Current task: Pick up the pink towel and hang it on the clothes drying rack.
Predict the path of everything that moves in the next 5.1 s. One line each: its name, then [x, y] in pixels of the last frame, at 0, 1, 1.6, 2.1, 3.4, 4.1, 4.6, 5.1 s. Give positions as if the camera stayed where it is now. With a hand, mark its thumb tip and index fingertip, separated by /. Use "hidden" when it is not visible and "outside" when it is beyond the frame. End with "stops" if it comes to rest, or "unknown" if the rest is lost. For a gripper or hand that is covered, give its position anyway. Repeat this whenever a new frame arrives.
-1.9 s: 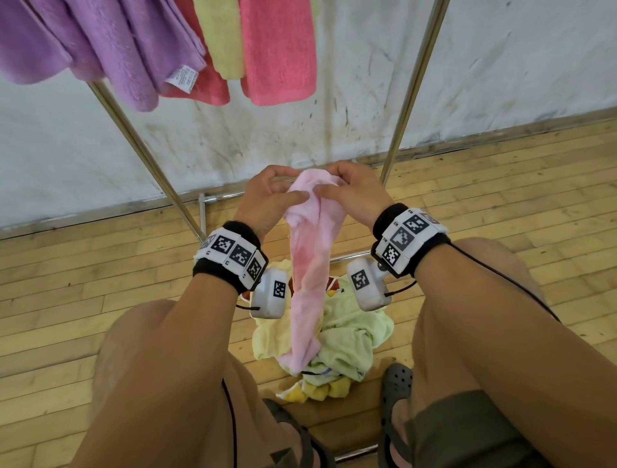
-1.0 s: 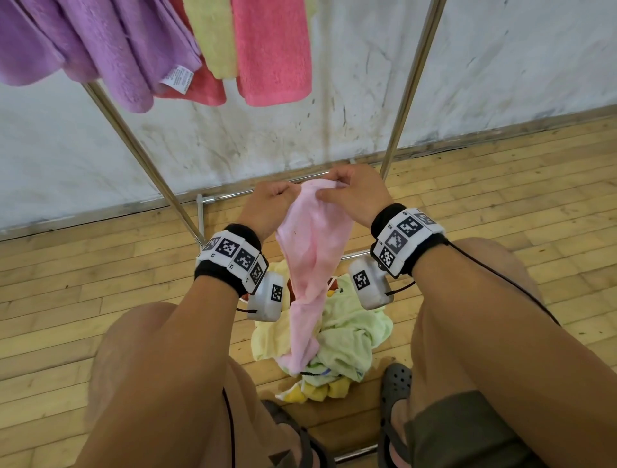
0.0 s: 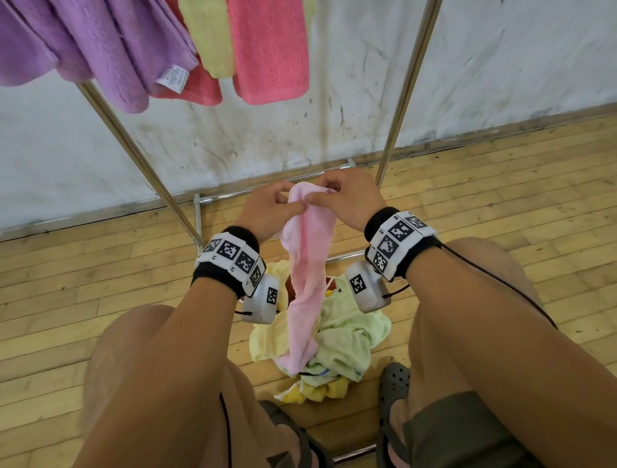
light pink towel: [308, 270] [307, 275] [293, 220] [269, 69] outside outside outside outside
left hand: [310, 204]/[308, 196] [285, 196]/[298, 196] [258, 53]/[270, 51] outside unknown
right hand: [306, 196]/[313, 198] [328, 196]/[306, 199] [273, 34]/[297, 74] outside unknown

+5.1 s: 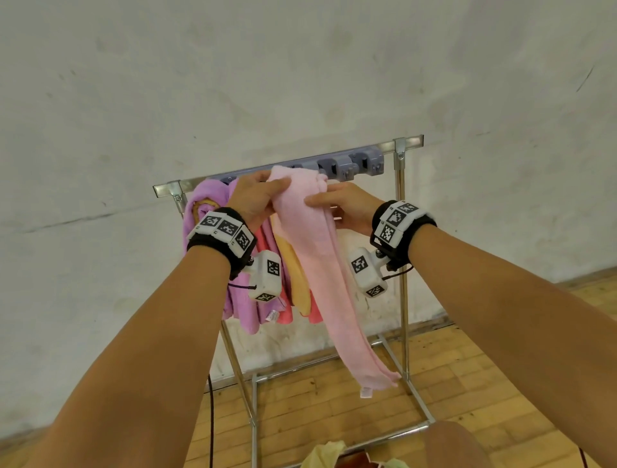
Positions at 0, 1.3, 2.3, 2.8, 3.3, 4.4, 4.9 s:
light pink towel: [323, 270] [320, 254] [312, 247] [315, 265] [276, 233] [275, 234] [275, 240]
left hand: [288, 181]/[285, 179] [295, 180]/[291, 164] [275, 187]/[280, 177] [276, 163]/[280, 162] [273, 164]/[267, 155] [261, 172]/[262, 164] [266, 182]/[256, 189]
right hand: [306, 197]/[304, 197] [303, 179]/[303, 175] [301, 172]/[304, 166] [290, 162]/[304, 162] [296, 160]/[298, 155] [293, 178]/[287, 172] [273, 188]/[285, 171]

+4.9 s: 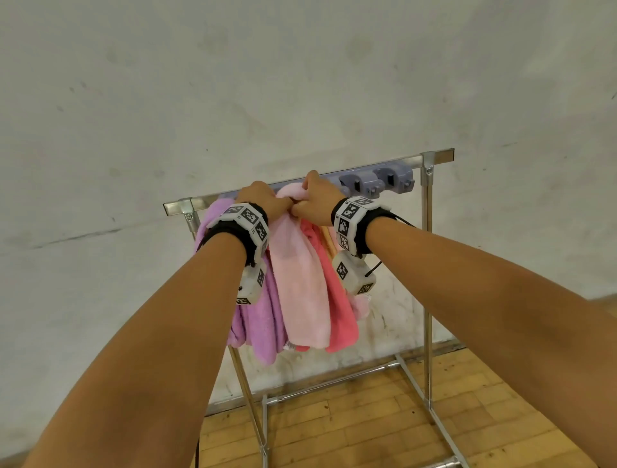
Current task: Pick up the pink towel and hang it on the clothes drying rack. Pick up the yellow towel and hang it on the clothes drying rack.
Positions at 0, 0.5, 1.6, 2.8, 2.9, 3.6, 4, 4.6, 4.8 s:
light pink towel: [298, 270] [306, 274] [306, 283] [332, 332] stops
pale yellow towel: outside outside outside outside outside outside outside outside [357, 462]
left hand: [286, 202]/[275, 210] [289, 211]/[278, 212] [301, 192]/[296, 186] [347, 333]/[351, 329] [352, 353]/[354, 346] outside/[359, 465] outside outside outside
right hand: [294, 209]/[306, 189] [299, 221]/[309, 193] [308, 194]/[307, 185] [354, 331]/[353, 322] [358, 349]/[356, 338] [367, 465]/[364, 455] outside outside outside

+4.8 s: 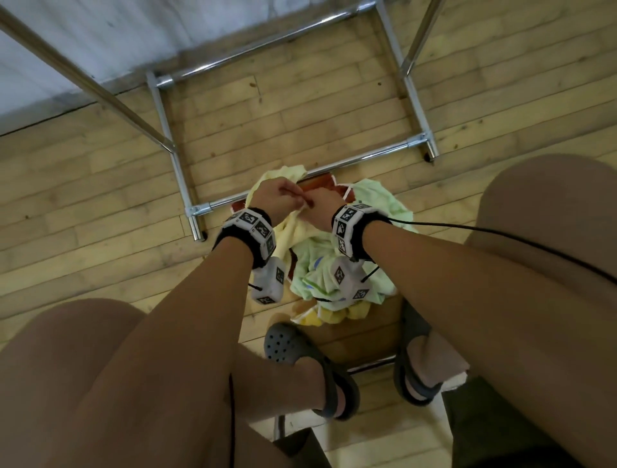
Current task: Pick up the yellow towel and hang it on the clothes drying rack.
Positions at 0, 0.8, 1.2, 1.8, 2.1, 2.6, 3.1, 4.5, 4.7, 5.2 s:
pale yellow towel: [287, 222] [314, 170] outside hidden hidden hidden hidden hidden hidden [355, 166]
left hand: [299, 206]/[301, 197] [331, 71]/[308, 94] unknown
right hand: [303, 208]/[306, 212] [310, 45]/[307, 48] unknown

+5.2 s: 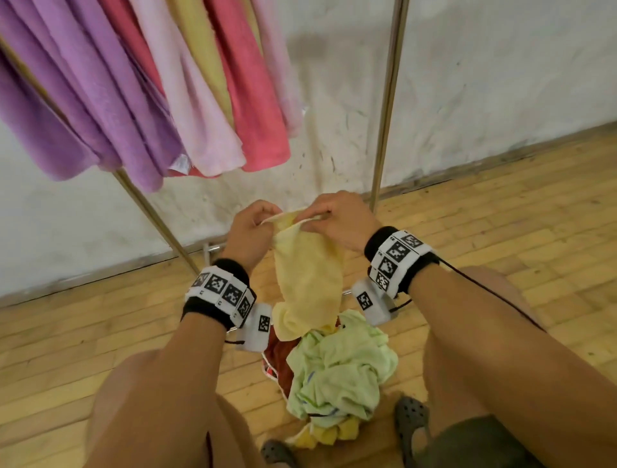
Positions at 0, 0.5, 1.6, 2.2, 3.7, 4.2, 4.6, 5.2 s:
pale yellow towel: [308, 275] [307, 277] [314, 281] [315, 277] outside outside [328, 17] outside
left hand: [272, 230]/[285, 216] [305, 223]/[300, 213] [299, 227]/[307, 222] [290, 214]/[301, 218] outside outside outside outside
right hand: [301, 227]/[298, 221] [300, 218]/[299, 215] [320, 225]/[312, 220] [309, 223]/[307, 222] outside outside outside outside

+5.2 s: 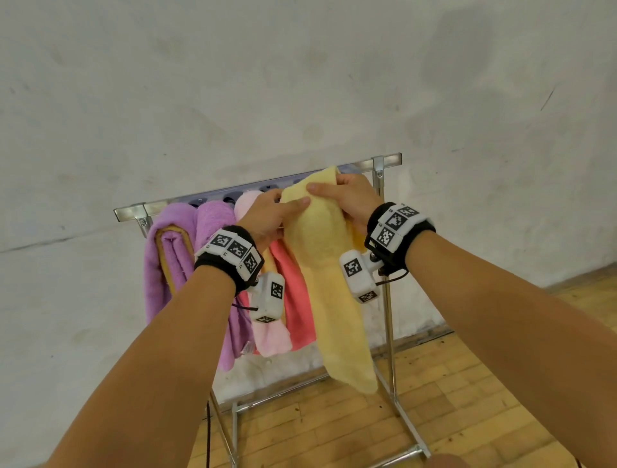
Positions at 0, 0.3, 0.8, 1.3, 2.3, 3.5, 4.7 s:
pale yellow towel: [328, 275] [335, 274] [335, 266] [334, 264] [324, 262] [307, 250] [319, 266]
left hand: [309, 198]/[303, 196] [301, 186]/[287, 181] [294, 195]/[285, 176] [287, 229]/[305, 196] [295, 193]/[290, 189] [263, 188]/[269, 175] [295, 208]/[301, 201]
right hand: [307, 187]/[309, 186] [306, 206]/[304, 203] [306, 203]/[303, 201] [310, 193]/[316, 191] [298, 209]/[310, 195] [299, 169]/[292, 168] [310, 204]/[303, 202]

